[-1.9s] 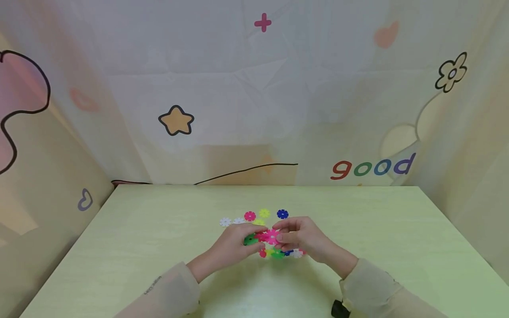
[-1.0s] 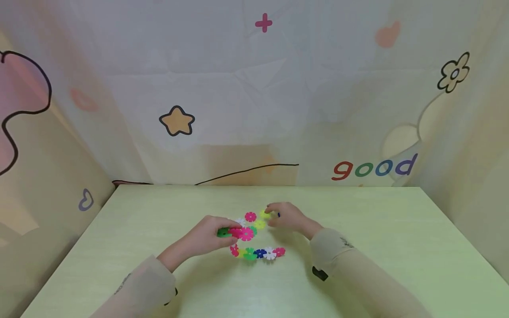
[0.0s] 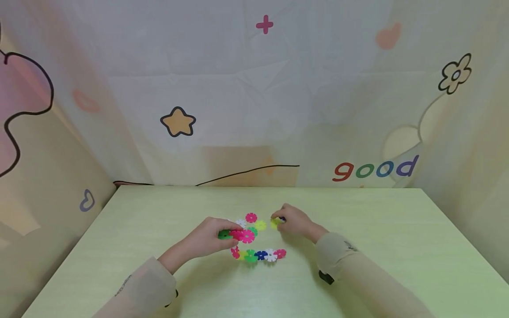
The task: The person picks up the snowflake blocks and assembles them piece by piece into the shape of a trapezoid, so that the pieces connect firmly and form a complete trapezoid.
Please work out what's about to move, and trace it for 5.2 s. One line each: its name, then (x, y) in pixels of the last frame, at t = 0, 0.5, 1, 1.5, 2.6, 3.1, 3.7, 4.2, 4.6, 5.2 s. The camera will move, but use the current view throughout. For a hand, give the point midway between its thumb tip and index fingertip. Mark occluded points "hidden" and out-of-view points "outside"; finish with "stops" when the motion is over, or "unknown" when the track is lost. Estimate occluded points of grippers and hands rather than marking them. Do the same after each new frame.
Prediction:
multicolored snowflake block chain: (245, 252) (246, 252) (247, 253) (247, 253) (251, 261) (251, 268) (250, 261) (226, 256) (218, 257) (218, 258)
yellow snowflake block: (275, 223) (276, 225) (281, 227) (276, 231) (267, 239) (267, 244) (257, 240) (235, 235) (228, 235) (227, 237)
left hand: (245, 233) (246, 233) (246, 233) (247, 234) (254, 236) (256, 243) (255, 239) (234, 233) (227, 233) (227, 234)
right hand: (276, 219) (277, 221) (282, 222) (277, 225) (270, 233) (270, 238) (260, 234) (257, 223) (253, 225) (251, 228)

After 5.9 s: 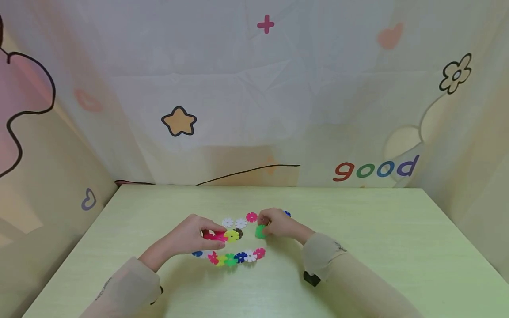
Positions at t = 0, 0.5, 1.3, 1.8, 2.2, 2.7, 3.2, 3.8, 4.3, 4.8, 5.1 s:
multicolored snowflake block chain: (223, 258) (232, 260) (240, 258) (243, 260) (245, 263) (245, 266) (250, 263) (246, 261) stops
yellow snowflake block: (231, 236) (241, 238) (252, 240) (255, 245) (257, 247) (257, 250) (257, 246) (254, 244) stops
light green snowflake block: (260, 231) (266, 230) (265, 239) (267, 245) (268, 248) (268, 251) (268, 247) (264, 246) stops
left hand: (231, 234) (241, 236) (248, 239) (251, 243) (254, 246) (254, 248) (262, 242) (260, 241) stops
right hand: (263, 225) (268, 223) (266, 230) (267, 234) (269, 237) (268, 239) (268, 234) (278, 224) (289, 209) (285, 211) (285, 212)

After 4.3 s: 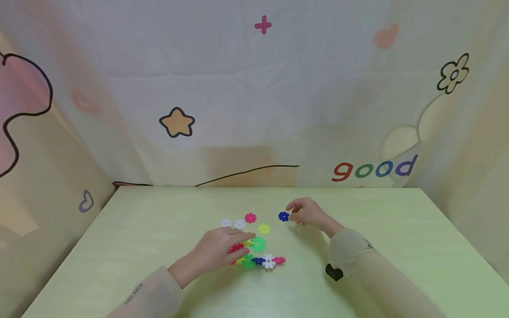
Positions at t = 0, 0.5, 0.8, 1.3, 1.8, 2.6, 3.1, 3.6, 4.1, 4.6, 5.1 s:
multicolored snowflake block chain: (242, 260) (242, 260) (242, 261) (241, 261) (240, 261) (240, 260) (241, 260) (241, 262) (239, 263) (231, 268) (200, 256)
yellow snowflake block: (248, 243) (249, 244) (249, 245) (249, 245) (248, 244) (247, 243) (248, 243) (247, 247) (247, 247) (240, 247) (206, 234)
light green snowflake block: (258, 244) (259, 245) (259, 245) (258, 246) (257, 246) (257, 244) (258, 244) (256, 247) (257, 248) (250, 248) (217, 234)
dark blue snowflake block: (284, 216) (282, 215) (283, 216) (288, 218) (290, 220) (273, 239) (271, 243) (268, 246) (267, 245) (260, 245) (226, 230)
left hand: (255, 239) (256, 241) (256, 241) (255, 241) (254, 240) (255, 239) (255, 239) (259, 243) (260, 244) (256, 245) (225, 232)
right hand: (288, 210) (284, 211) (284, 212) (291, 213) (291, 213) (276, 232) (275, 237) (271, 238) (270, 240) (263, 239) (259, 227)

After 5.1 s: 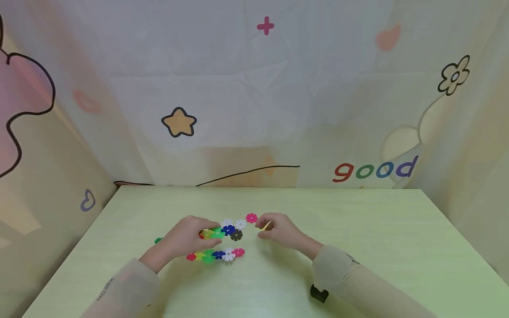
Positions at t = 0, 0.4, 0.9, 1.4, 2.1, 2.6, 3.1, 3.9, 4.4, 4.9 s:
multicolored snowflake block chain: (201, 255) (193, 253) (193, 253) (193, 254) (207, 262) (217, 263) (228, 264) (232, 268) (235, 272) (234, 274)
yellow snowflake block: (208, 233) (200, 231) (201, 232) (201, 232) (216, 240) (226, 243) (231, 246) (235, 252) stops
light green snowflake block: (218, 233) (210, 231) (211, 232) (212, 232) (226, 240) (237, 242) (241, 245) (245, 250) stops
dark blue snowflake block: (228, 230) (221, 228) (221, 229) (222, 230) (237, 237) (247, 239) (252, 243) (256, 249) stops
white snowflake block: (240, 224) (240, 224) (240, 224) (246, 227) (260, 232) (262, 235) (265, 239) (268, 246) stops
left hand: (226, 231) (219, 229) (220, 230) (220, 230) (234, 238) (243, 238) (248, 242) (251, 246) stops
right hand: (260, 227) (247, 224) (243, 220) (251, 223) (263, 224) (264, 227) (266, 230) (270, 237) stops

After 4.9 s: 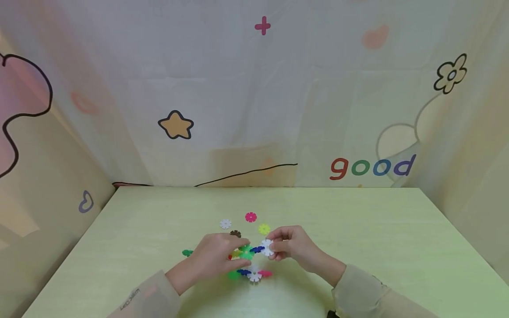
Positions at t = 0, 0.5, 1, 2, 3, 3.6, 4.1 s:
multicolored snowflake block chain: (233, 274) (240, 276) (220, 266) (197, 263) (198, 263) (207, 263) (211, 266)
yellow snowflake block: (237, 254) hidden hidden (199, 236) (202, 236) (212, 240) (216, 246)
light green snowflake block: (247, 253) (248, 256) (231, 242) (207, 232) (210, 233) (220, 239) (225, 244)
dark blue snowflake block: (257, 250) (258, 251) (242, 236) (216, 228) (220, 229) (230, 235) (235, 240)
white snowflake block: (267, 248) (268, 250) (252, 233) (226, 223) (230, 224) (241, 231) (246, 238)
brown snowflake block: (235, 234) (235, 234) (235, 235) (234, 236) (252, 234) (257, 227) (259, 234)
left hand: (253, 248) (260, 246) (244, 236) (221, 228) (224, 228) (234, 234) (238, 239)
right hand: (269, 237) (271, 239) (268, 229) (237, 228) (258, 227) (263, 221) (265, 227)

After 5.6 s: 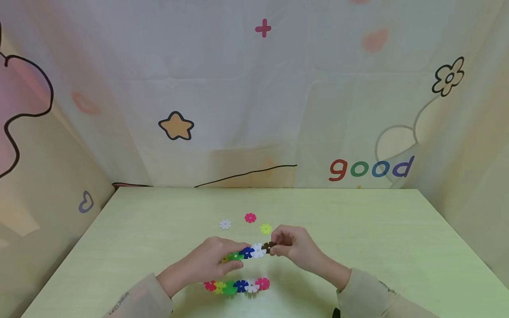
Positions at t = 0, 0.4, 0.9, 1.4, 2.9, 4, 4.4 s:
multicolored snowflake block chain: (220, 286) (224, 286) (226, 287) (215, 286) (225, 278) (235, 279) (244, 279)
light green snowflake block: (236, 256) (236, 253) hidden hidden (223, 247) (229, 250) (235, 252)
dark blue snowflake block: (247, 253) (247, 249) (244, 248) (230, 238) (225, 235) (234, 240) (240, 241)
white snowflake block: (258, 250) (257, 246) (255, 245) (240, 233) (233, 228) (234, 228) (237, 229)
brown snowflake block: (269, 247) (267, 242) (264, 242) (249, 227) (238, 218) stops
left hand: (251, 250) (256, 244) (262, 241) (249, 229) (242, 222) (242, 212) (247, 213)
right hand: (271, 242) (270, 235) (267, 235) (270, 218) (266, 224) (270, 215) (261, 219)

